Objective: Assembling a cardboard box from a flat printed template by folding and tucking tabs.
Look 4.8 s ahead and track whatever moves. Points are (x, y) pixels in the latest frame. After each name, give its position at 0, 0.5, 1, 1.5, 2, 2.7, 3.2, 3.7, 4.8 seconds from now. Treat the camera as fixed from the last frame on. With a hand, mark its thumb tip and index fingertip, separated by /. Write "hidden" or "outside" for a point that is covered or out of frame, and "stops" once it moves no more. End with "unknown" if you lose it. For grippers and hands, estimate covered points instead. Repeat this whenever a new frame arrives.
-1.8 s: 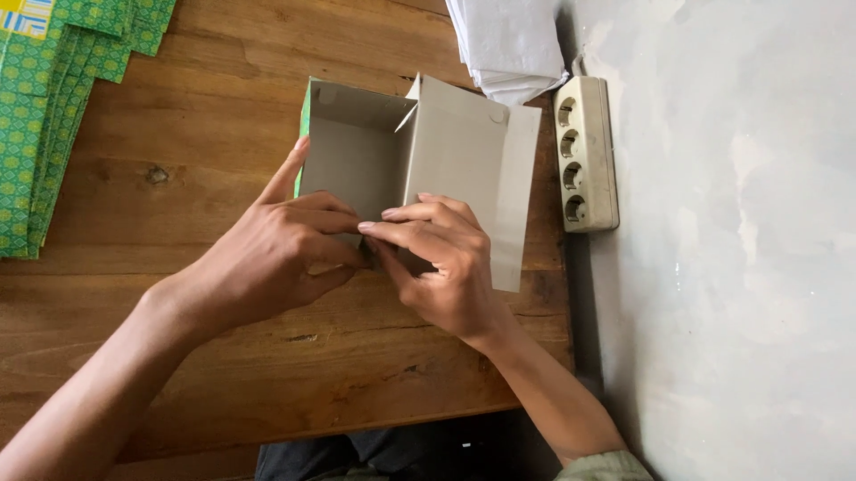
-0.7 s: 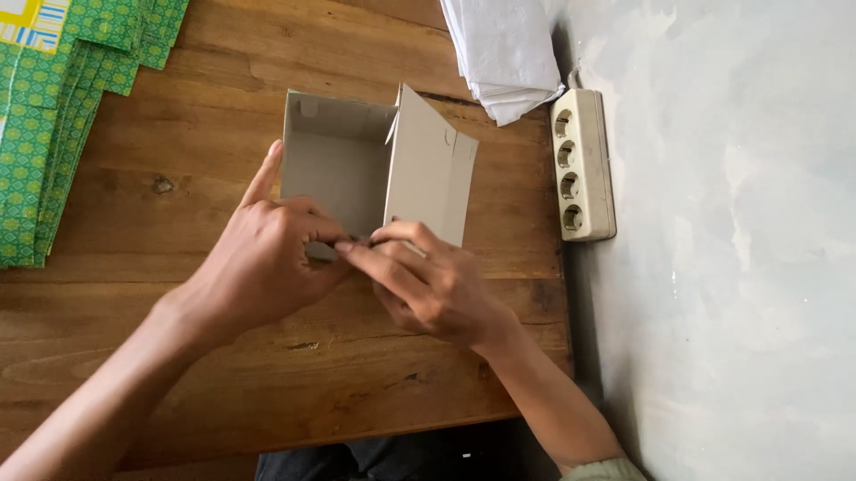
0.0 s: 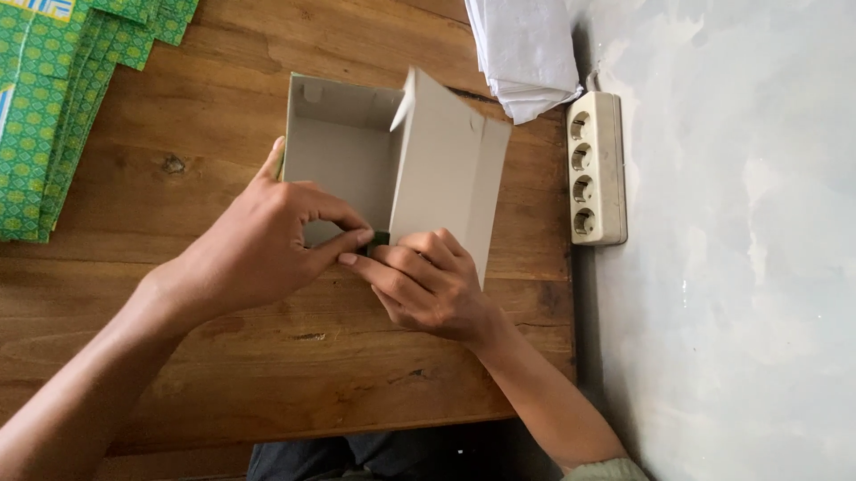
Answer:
cardboard box with green printed exterior and lid: (388, 167) (389, 162) (389, 151) (392, 156) (389, 160) (378, 159) (365, 169) (364, 166) (365, 173)
left hand: (364, 243)/(366, 241) (368, 223)/(365, 241) (370, 223)/(369, 229) (367, 221)/(371, 225) (366, 229)/(367, 247) (358, 236)/(370, 227) (345, 251)/(363, 247) (359, 264)/(386, 224) (359, 240)/(366, 245)
right hand: (369, 257)/(352, 257) (384, 269)/(376, 279) (383, 243)/(382, 258) (382, 260)/(383, 266) (392, 269)/(379, 273) (390, 263)/(380, 274) (378, 279)/(373, 287) (380, 250)/(396, 238) (359, 267)/(368, 245)

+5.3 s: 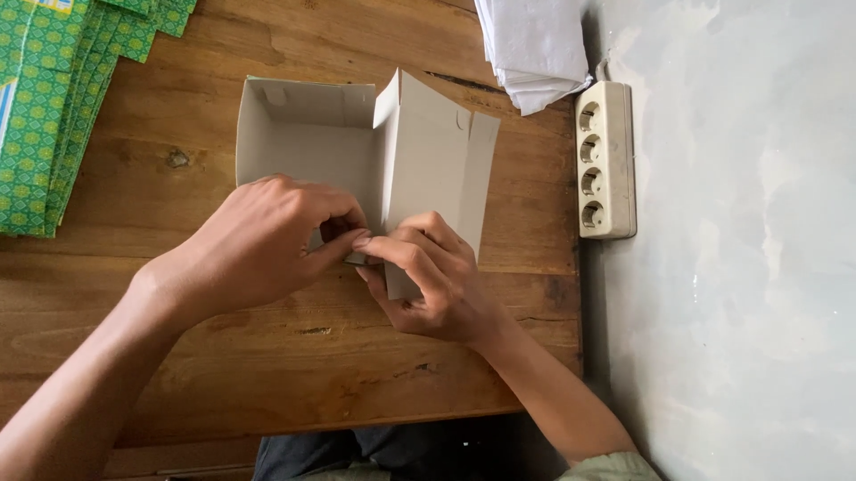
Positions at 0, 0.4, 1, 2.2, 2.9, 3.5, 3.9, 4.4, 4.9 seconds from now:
cardboard box with green printed exterior and lid: (368, 171) (365, 172) (358, 187) (325, 205) (327, 182) (327, 152) (328, 148) (330, 158) (323, 170)
left hand: (361, 238)/(345, 243) (356, 276)/(342, 260) (334, 276)/(346, 275) (267, 131)/(282, 104) (373, 323)/(361, 282) (331, 235)/(316, 229) (324, 229)/(313, 229) (358, 221)/(344, 206) (344, 258)/(341, 254)
right hand: (364, 260)/(363, 244) (366, 259)/(363, 232) (396, 262)/(390, 200) (416, 262)/(425, 270) (406, 230)/(389, 210) (401, 240)/(396, 238) (419, 245)/(404, 247) (394, 270)/(376, 272) (367, 292)/(371, 280)

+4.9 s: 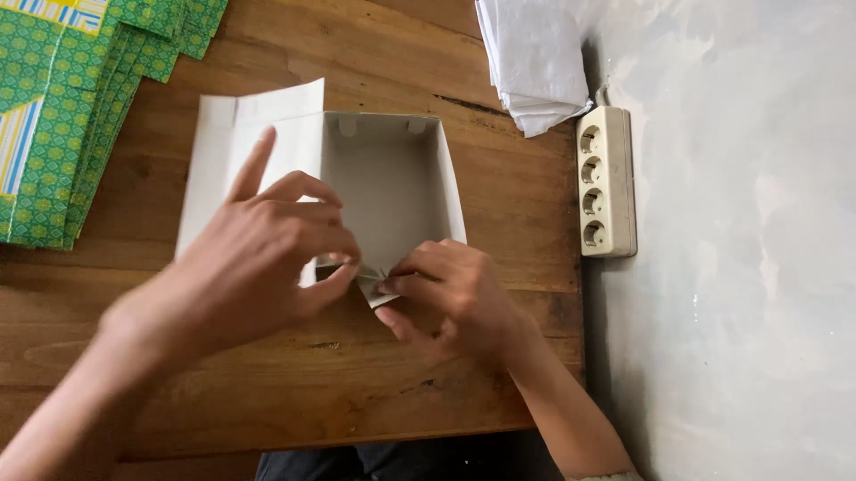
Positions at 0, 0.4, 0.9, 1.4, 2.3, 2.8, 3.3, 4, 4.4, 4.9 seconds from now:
cardboard box with green printed exterior and lid: (337, 190) (325, 193) (313, 192) (324, 184) (329, 181) (337, 180) (337, 190) (342, 187) (341, 192) (336, 194)
left hand: (356, 275)/(352, 271) (327, 266)/(324, 264) (347, 258)/(341, 266) (334, 281)/(348, 262) (368, 259)/(369, 256) (375, 276)/(395, 243) (362, 255)/(376, 250) (373, 259)/(386, 249) (377, 268)/(387, 261) (398, 295)/(395, 233)
right hand: (377, 309)/(381, 297) (411, 291)/(400, 288) (386, 292)/(394, 290) (397, 278)/(395, 281) (388, 277)/(390, 285) (398, 264)/(390, 274) (394, 271)/(396, 287) (406, 264)/(407, 281) (406, 262)/(404, 278) (408, 270)/(401, 242)

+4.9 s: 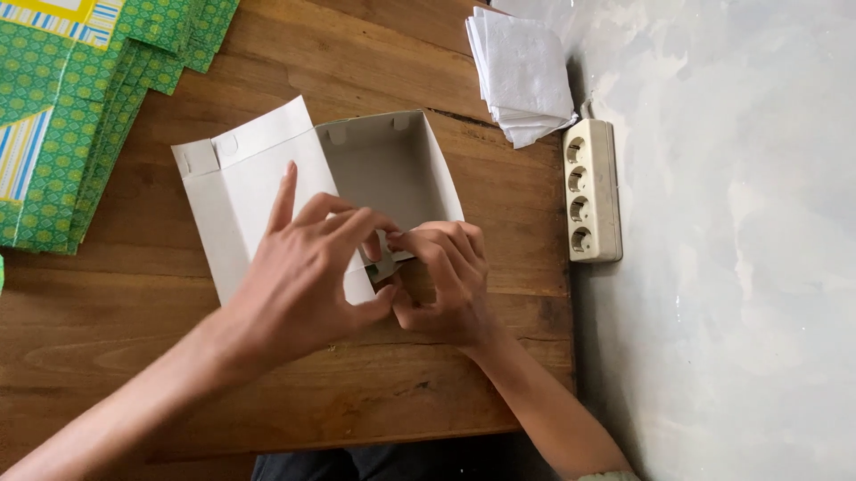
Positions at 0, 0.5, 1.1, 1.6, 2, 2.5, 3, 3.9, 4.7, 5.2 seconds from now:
cardboard box with green printed exterior and lid: (334, 198) (333, 192) (338, 198) (339, 198) (343, 192) (341, 191) (342, 190) (393, 208) (401, 208) (379, 215)
left hand: (394, 295)/(390, 235) (379, 283)/(387, 229) (375, 268)/(387, 257) (373, 262)/(376, 266) (375, 260)/(379, 250) (379, 260)/(380, 244) (377, 267)/(386, 233) (324, 236)/(323, 245) (331, 178)/(293, 95) (367, 230)/(328, 197)
right hand: (403, 271)/(397, 243) (384, 268)/(389, 257) (388, 268)/(394, 270) (394, 267)/(399, 277) (399, 261)/(403, 272) (398, 262)/(403, 266) (392, 264)/(399, 261) (481, 194)/(493, 163) (479, 200)/(508, 154) (479, 216)/(472, 214)

